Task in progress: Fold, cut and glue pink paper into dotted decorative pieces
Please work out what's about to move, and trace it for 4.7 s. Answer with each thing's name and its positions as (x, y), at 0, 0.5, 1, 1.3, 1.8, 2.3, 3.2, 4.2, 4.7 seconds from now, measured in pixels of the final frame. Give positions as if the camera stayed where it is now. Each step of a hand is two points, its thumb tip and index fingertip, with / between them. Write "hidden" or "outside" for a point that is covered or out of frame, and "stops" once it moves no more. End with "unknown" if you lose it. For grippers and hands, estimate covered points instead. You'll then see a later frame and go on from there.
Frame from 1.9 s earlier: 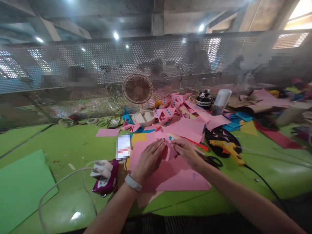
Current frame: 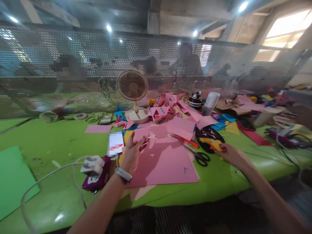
folded pink paper piece: (150, 133) (153, 134) (152, 137) (154, 140) stops
yellow hot glue gun: (214, 145) (229, 151) (179, 127) (172, 138) (171, 139) stops
left hand: (145, 138)/(141, 135) (148, 141)/(147, 139) (145, 140)/(147, 141) (149, 142)/(151, 144) (153, 143)/(151, 147) stops
right hand: (214, 150)/(220, 150) (222, 144)/(219, 143) (175, 134)/(173, 135) (166, 143)/(168, 147) (165, 147)/(169, 148) stops

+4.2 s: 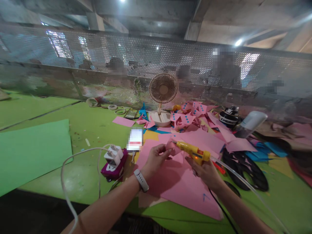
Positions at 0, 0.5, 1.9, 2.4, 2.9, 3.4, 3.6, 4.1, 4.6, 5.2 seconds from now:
folded pink paper piece: (176, 149) (176, 148) (174, 142) (164, 135) (163, 132) stops
yellow hot glue gun: (194, 153) (194, 152) (237, 160) (248, 171) (254, 178) stops
small pink paper sheet: (205, 140) (205, 140) (205, 140) (205, 140) (205, 140) (205, 140) (206, 138) (198, 131) (195, 134) (204, 132)
left hand: (175, 149)/(174, 152) (175, 150)/(173, 154) (168, 143)/(166, 146) (158, 136)/(157, 136) (157, 135)/(155, 136) (156, 135)/(154, 134) (156, 134)/(154, 135) (154, 133)/(152, 132) (156, 133)/(153, 134) (156, 134)/(154, 133)
right hand: (186, 158)/(189, 162) (186, 158)/(190, 162) (237, 159)/(235, 163) (245, 172)/(247, 173) (257, 172)/(261, 176) (211, 160)/(209, 162) (206, 153)/(203, 154) (208, 137)/(207, 132) (199, 140)/(198, 133) (217, 133)/(216, 133)

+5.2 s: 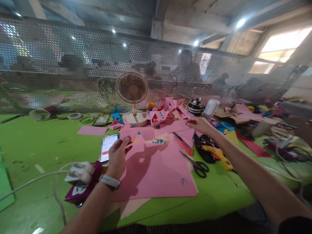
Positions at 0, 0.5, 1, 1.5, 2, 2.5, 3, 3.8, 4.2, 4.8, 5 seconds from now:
folded pink paper piece: (137, 133) (136, 132) (136, 133) (137, 136) (138, 136) (140, 136) (141, 138) (147, 143) (148, 144) stops
large pink paper sheet: (155, 170) (155, 170) (154, 175) (150, 176) stops
small blue paper dot: hidden hidden hidden hidden hidden hidden (163, 138) (143, 139) stops
left hand: (130, 139)/(129, 138) (128, 138)/(126, 138) (129, 138)/(127, 138) (131, 140)/(130, 141) (132, 140)/(131, 141) (133, 140)/(132, 142) (134, 141)/(134, 142) (144, 146)/(143, 152) (146, 147)/(145, 152) stops
right hand: (187, 125)/(186, 125) (179, 154)/(176, 139) (168, 172)/(163, 162) (164, 143)/(162, 141) (165, 143)/(164, 142) (164, 143)/(164, 143) (164, 138)/(166, 139) (143, 139)/(146, 139) (146, 139)/(149, 140) stops

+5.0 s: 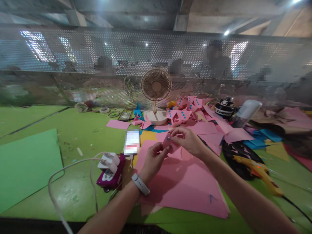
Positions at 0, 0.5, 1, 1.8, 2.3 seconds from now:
right hand: (170, 137)/(171, 138) (171, 137)/(172, 138) (170, 138)/(170, 133) stops

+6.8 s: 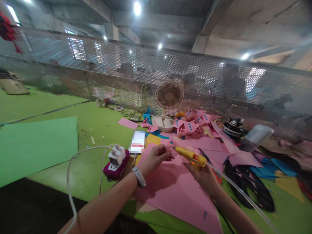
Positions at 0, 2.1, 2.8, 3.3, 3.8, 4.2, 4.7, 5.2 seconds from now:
folded pink paper piece: (177, 146) (171, 139) (172, 139) (172, 139) (172, 140) (173, 141) (174, 142) (178, 147)
yellow hot glue gun: (192, 157) hidden (252, 188) stops
small blue paper dot: (172, 142) (161, 132) (162, 133) (162, 133) (162, 133) (163, 134) (165, 137) (172, 143)
small blue paper dot: hidden hidden hidden hidden (188, 149) (186, 149) (193, 141) (178, 146)
left hand: (173, 153)/(170, 155) (164, 142)/(163, 141) (165, 143)/(163, 143) (165, 143)/(163, 143) (165, 144)/(163, 143) (166, 144)/(164, 144) (168, 146)/(165, 147) (174, 151)/(172, 154)

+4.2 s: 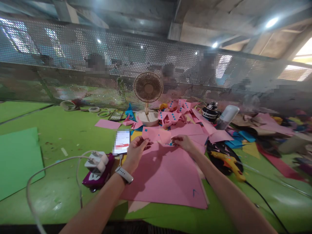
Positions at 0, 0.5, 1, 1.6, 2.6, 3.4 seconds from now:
folded pink paper piece: (157, 135) (159, 136) (162, 140) (162, 141) (159, 140) (159, 140)
small blue paper dot: (146, 131) (149, 133) (156, 137) (157, 139) (154, 137) (155, 137)
small blue paper dot: (172, 140) (177, 132) (162, 140) (160, 145) (157, 143) (156, 142)
left hand: (150, 140)/(148, 140) (153, 142)/(151, 143) (160, 145)/(158, 149) (160, 147)/(157, 150) (156, 144)/(155, 148) (156, 144)/(156, 147)
right hand: (173, 141)/(173, 139) (176, 132)/(177, 130) (163, 143)/(163, 140) (163, 145)/(160, 145) (167, 152)/(158, 145) (166, 151)/(157, 146)

